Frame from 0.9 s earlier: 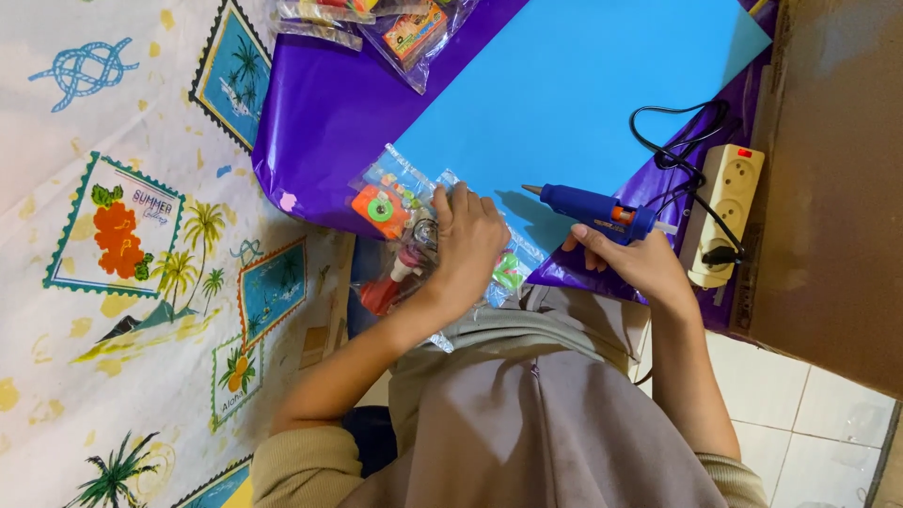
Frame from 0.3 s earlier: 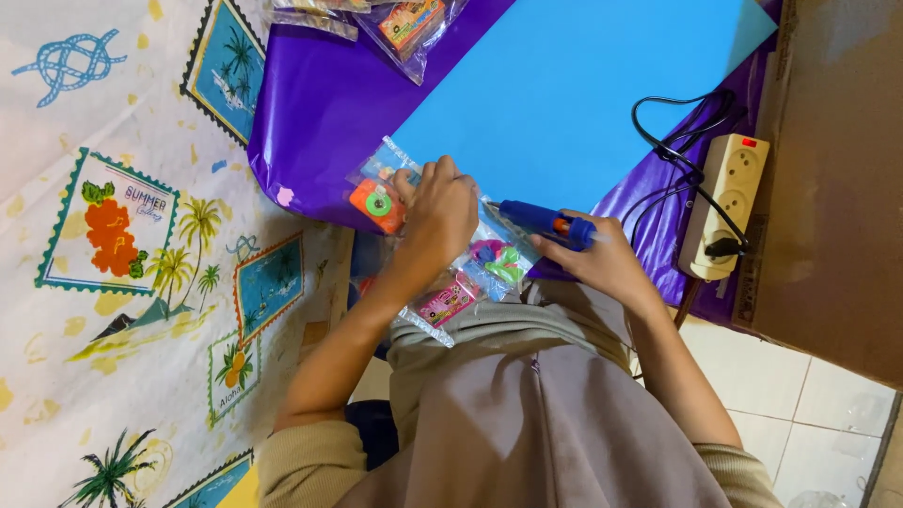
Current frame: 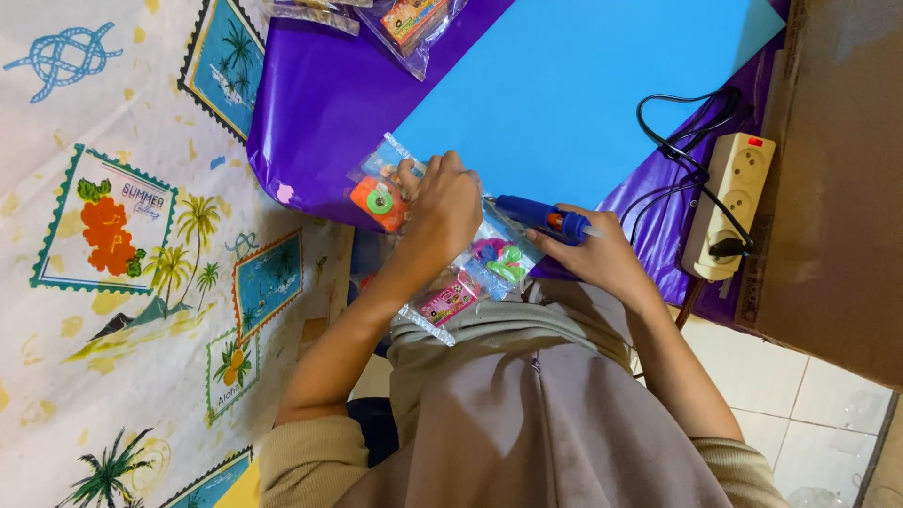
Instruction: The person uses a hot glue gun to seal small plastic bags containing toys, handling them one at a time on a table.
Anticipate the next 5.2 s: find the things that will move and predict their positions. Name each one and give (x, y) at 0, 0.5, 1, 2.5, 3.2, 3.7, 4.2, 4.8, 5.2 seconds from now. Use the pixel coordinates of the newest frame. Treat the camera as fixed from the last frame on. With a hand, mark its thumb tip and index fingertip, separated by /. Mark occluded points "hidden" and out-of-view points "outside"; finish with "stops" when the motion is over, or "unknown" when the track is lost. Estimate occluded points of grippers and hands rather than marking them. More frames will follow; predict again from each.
blue hot glue gun: (543, 219) (540, 217) (541, 217) (533, 240) (544, 241) (549, 241) (549, 235) stops
clear bag of toys with pink label: (468, 262) (468, 263) (467, 264) (475, 269) (484, 268) (487, 269) (479, 268) stops
left hand: (471, 192)/(470, 198) (472, 190)/(469, 196) (473, 190)/(469, 199) (490, 213)/(473, 204) (489, 226)/(487, 208) (485, 224)/(489, 212) (483, 203)/(483, 208) stops
right hand: (533, 236)/(543, 228) (530, 235)/(545, 215) (534, 237)/(547, 219) (545, 277)/(553, 245) (542, 267)/(554, 239) (544, 264)/(558, 239) (539, 257)/(556, 234) (538, 246)/(554, 241) (539, 245)/(558, 242)

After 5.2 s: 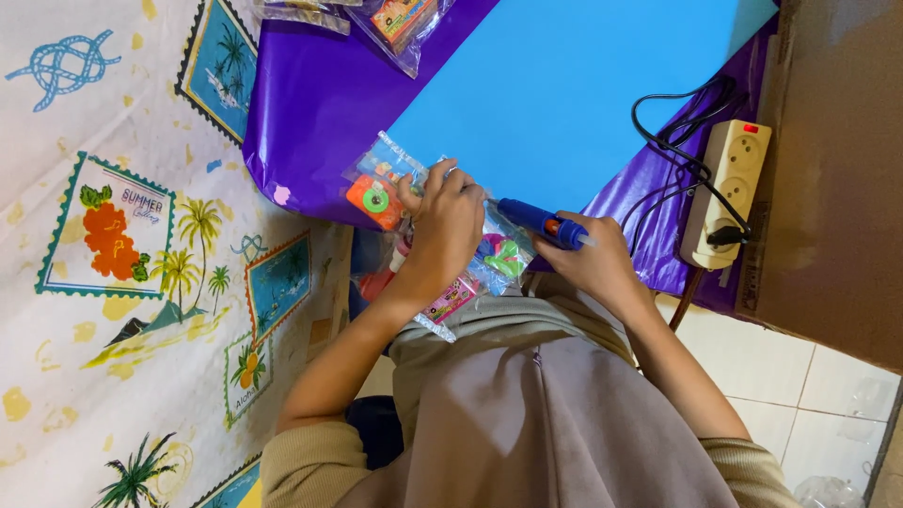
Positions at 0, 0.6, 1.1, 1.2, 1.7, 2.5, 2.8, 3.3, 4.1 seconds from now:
blue hot glue gun: (542, 223) (543, 224) (546, 228) (548, 228) (528, 213) (577, 195) (587, 202) (594, 215) (574, 237)
clear bag of toys with pink label: (476, 262) (475, 262) (475, 264) (475, 263) (474, 264) (483, 261) (489, 261) (495, 257) (486, 260)
left hand: (478, 195)/(479, 204) (477, 200)/(478, 206) (476, 201)/(478, 206) (475, 202)/(479, 205) (478, 209)/(480, 207) (479, 224)/(492, 213) (490, 231)/(495, 216) (493, 222)/(497, 214) (471, 220)/(489, 221)
right hand: (535, 239)/(554, 236) (537, 240)/(556, 245) (542, 243)/(564, 250) (542, 242)/(563, 250) (537, 240)/(557, 226) (568, 222)/(593, 217) (569, 226)/(587, 217) (579, 230)/(592, 232) (568, 251)/(580, 263)

